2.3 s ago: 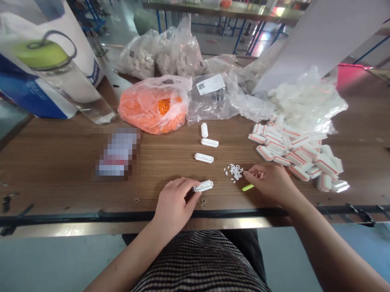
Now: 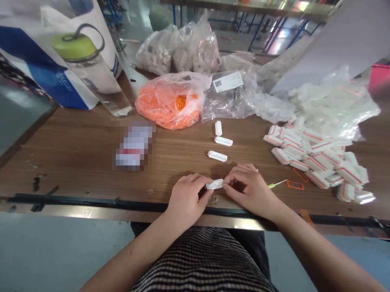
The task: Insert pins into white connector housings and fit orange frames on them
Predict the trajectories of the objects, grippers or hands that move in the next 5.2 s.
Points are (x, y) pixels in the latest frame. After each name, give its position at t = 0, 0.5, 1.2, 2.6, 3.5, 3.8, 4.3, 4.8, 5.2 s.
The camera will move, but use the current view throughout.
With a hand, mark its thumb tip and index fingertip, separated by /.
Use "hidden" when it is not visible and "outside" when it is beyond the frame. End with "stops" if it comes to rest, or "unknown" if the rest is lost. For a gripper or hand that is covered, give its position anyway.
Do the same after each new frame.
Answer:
right hand: (224, 182)/(226, 189) (225, 182)/(227, 189) (225, 186)/(224, 190) (257, 163)/(252, 167) (254, 164)/(252, 168) (253, 164)/(253, 168) (229, 183)/(231, 189) (227, 182)/(229, 189) (227, 185)/(224, 190)

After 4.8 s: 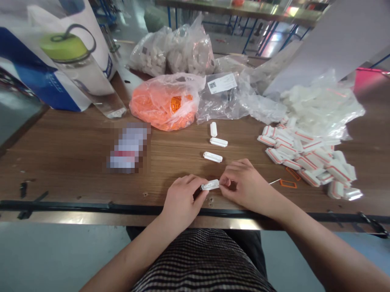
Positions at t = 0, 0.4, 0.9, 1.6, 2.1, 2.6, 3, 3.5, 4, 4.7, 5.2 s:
white connector housing: (210, 185) (212, 185) (212, 185) (215, 183) (215, 181) stops
green-handled pick tool: (272, 182) (272, 182) (272, 182) (278, 191) (253, 174) (247, 175) (247, 176) (243, 177) (243, 173) (243, 178) (245, 182)
left hand: (206, 189)/(209, 187) (206, 190)/(208, 186) (205, 188)/(208, 185) (211, 185)/(212, 180) (211, 189)/(210, 178) (211, 184)/(211, 180) stops
right hand: (222, 183)/(225, 190) (223, 186)/(219, 191) (272, 185)/(261, 179) (251, 187)/(256, 189) (237, 159)/(229, 178) (230, 162)/(226, 183) (229, 163)/(225, 184) (226, 165)/(221, 185) (226, 161)/(221, 181) (226, 166)/(219, 184) (227, 167)/(218, 184)

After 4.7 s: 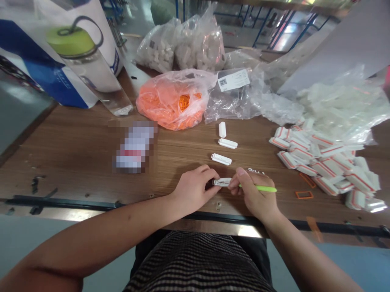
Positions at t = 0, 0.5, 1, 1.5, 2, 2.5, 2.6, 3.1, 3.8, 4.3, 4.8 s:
green-handled pick tool: (260, 188) (261, 191) (260, 193) (258, 191) (261, 196) (260, 203) (260, 204) (258, 203) (262, 203) stops
right hand: (237, 170)/(228, 189) (238, 171)/(227, 188) (237, 173)/(227, 189) (236, 172)/(226, 187) (239, 175)/(230, 191) (236, 180)/(227, 193) (238, 181)/(228, 193) (236, 181)/(227, 195) (241, 180)/(229, 192) stops

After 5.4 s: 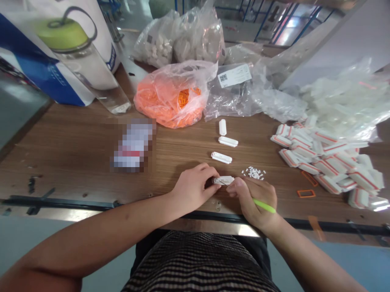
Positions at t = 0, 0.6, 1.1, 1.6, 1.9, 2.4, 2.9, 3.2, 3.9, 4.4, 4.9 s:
green-handled pick tool: (260, 204) (262, 202) (262, 199) (260, 200) (269, 200) (264, 199) (266, 196) (263, 194) (262, 194) (266, 197) (269, 195)
right hand: (237, 181)/(229, 196) (238, 179)/(229, 193) (239, 178)/(228, 192) (238, 178)/(227, 192) (243, 176)/(231, 191) (242, 176)/(230, 191) (243, 175)/(231, 191) (242, 173)/(231, 189) (239, 174)/(230, 190) (242, 175)/(231, 191) (245, 173)/(233, 188)

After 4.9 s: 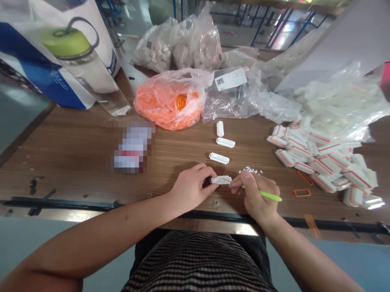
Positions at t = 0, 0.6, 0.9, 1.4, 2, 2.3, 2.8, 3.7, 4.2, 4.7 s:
green-handled pick tool: (264, 194) (260, 193) (259, 194) (259, 195) (258, 197) (257, 194) (261, 193) (260, 193) (262, 191) (257, 196)

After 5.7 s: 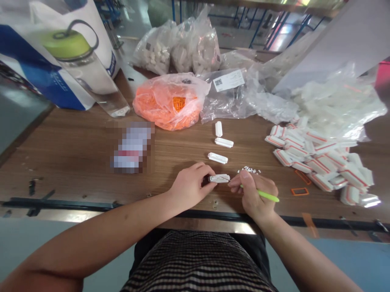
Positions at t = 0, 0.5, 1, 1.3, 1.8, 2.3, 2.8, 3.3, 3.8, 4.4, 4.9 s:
green-handled pick tool: (262, 194) (257, 190) (258, 191) (262, 191) (263, 187) (265, 186) (261, 188) (266, 186) (260, 189) (265, 189) (263, 187)

